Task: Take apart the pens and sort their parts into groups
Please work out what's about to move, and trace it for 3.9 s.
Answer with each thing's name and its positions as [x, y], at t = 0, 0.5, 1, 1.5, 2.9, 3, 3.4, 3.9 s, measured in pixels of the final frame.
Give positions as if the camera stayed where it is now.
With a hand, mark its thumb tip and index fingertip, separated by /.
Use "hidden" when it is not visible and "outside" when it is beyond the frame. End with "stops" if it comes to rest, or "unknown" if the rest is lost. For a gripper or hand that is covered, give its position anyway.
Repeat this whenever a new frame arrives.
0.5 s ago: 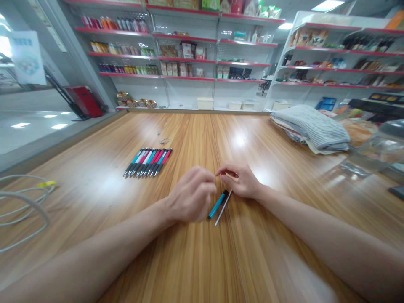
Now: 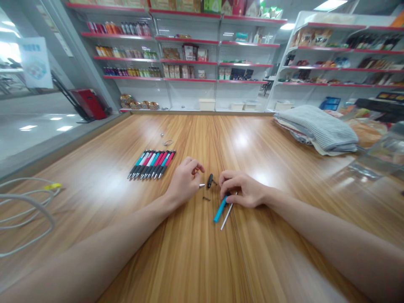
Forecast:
teal pen barrel: [222, 208] [216, 178] [190, 161] [205, 167] hidden hidden [190, 164] [185, 162]
left hand: [198, 173]/[204, 173] [213, 183]/[222, 174] [196, 163]/[200, 164] [208, 171]/[212, 168] [214, 179]/[216, 178] [214, 179]/[215, 179] [189, 154]/[193, 157] [185, 153]/[187, 155]
right hand: [229, 202]/[225, 201] [226, 178]/[224, 177] [221, 180]/[217, 177] [219, 185]/[216, 185] [224, 176]/[219, 177] [224, 176]/[219, 178] [222, 178]/[217, 175] [226, 214]/[225, 209]

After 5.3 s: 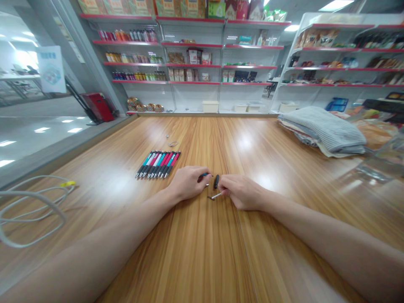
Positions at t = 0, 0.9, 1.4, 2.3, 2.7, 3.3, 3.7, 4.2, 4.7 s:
white ink refill: [220, 194] [219, 176] stops
left hand: [210, 177]/[209, 178] [214, 178]/[214, 180] [214, 178]/[215, 179] [215, 179]/[217, 179] [215, 182]/[217, 180] [215, 182]/[217, 182] [214, 182]/[217, 182] [215, 183]/[217, 181] [213, 179]/[214, 179]
right hand: [229, 193]/[225, 194] [224, 180]/[222, 181] [226, 177]/[226, 180] [225, 178]/[226, 182] [225, 179]/[228, 182] [226, 180]/[227, 182] [226, 181]/[224, 182] [224, 181]/[225, 183] [223, 177]/[223, 177]

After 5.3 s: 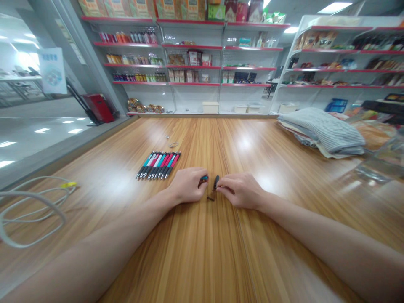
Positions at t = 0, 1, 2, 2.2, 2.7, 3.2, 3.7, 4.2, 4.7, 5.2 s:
teal pen barrel: [203, 179] [208, 180] [211, 178] [214, 181] hidden hidden hidden hidden hidden [209, 175]
white ink refill: [219, 189] [218, 178] [219, 177] [219, 176] [219, 173] [219, 177] [218, 165] [219, 167] [219, 167] [217, 174]
left hand: [206, 183]/[205, 182] [214, 184]/[216, 181] [217, 182]/[217, 177] [219, 184]/[218, 180] [212, 175]/[212, 175] [216, 180]/[216, 178] [206, 169]/[204, 172] [204, 171]/[203, 174] [205, 170]/[204, 174] [215, 177]/[214, 172]
right hand: [221, 189]/[220, 189] [222, 182]/[221, 181] [223, 180]/[221, 180] [224, 181]/[222, 181] [226, 177]/[227, 179] [225, 178]/[227, 181] [237, 167]/[236, 170] [239, 166]/[236, 168] [238, 166]/[236, 169] [227, 173]/[224, 174]

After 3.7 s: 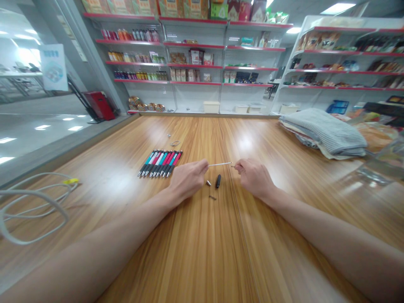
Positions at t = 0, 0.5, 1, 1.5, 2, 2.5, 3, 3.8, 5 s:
white ink refill: [220, 164] [220, 166] [220, 167] [218, 173] [220, 174] [210, 162] [215, 168] [215, 171] hidden
black pen grip: [218, 181] [218, 181] [218, 181] [218, 181] [218, 181] [219, 182] [232, 166] [227, 171] [216, 168]
left hand: [207, 168]/[205, 171] [206, 170]/[205, 173] [206, 169]/[205, 173] [216, 176]/[215, 171] [217, 177]/[216, 177] [206, 165]/[206, 168] [210, 171]/[208, 174] [211, 174]/[211, 175] [213, 171]/[214, 171]
right hand: [239, 167]/[238, 170] [240, 165]/[238, 167] [239, 166]/[237, 168] [229, 172]/[226, 173] [228, 173]/[226, 175] [225, 182]/[217, 180] [233, 168]/[232, 167] [229, 171]/[228, 170] [227, 174]/[222, 172]

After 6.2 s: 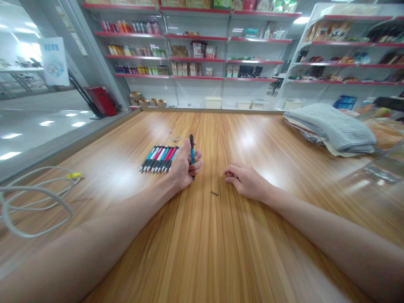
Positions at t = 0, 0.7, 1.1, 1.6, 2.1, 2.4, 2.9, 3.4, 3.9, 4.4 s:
teal pen barrel: [193, 157] [204, 167] hidden hidden hidden hidden hidden hidden hidden [228, 162]
black pen grip: [192, 141] [210, 154] [223, 165] [227, 169] [222, 172] [224, 172] [221, 174] [225, 173] [223, 177] [221, 181]
silver pen tip: hidden hidden [236, 161] [232, 164] [230, 171] hidden hidden hidden hidden [216, 192]
left hand: [190, 140]/[196, 149] [208, 152]/[210, 164] [224, 165]/[218, 176] [226, 167]/[221, 181] [222, 175]/[222, 178] [220, 172]/[220, 177] [222, 177]/[222, 173] [222, 176]/[222, 173] [219, 171]/[217, 174] [222, 181]/[224, 181]
right hand: [230, 178]/[226, 177] [235, 165]/[230, 163] [236, 161]/[238, 156] [234, 165]/[232, 163] [233, 172]/[229, 174] [233, 171]/[238, 180] [230, 175]/[236, 183] [231, 174]/[236, 184] [229, 174]/[236, 186] [232, 163]/[229, 152]

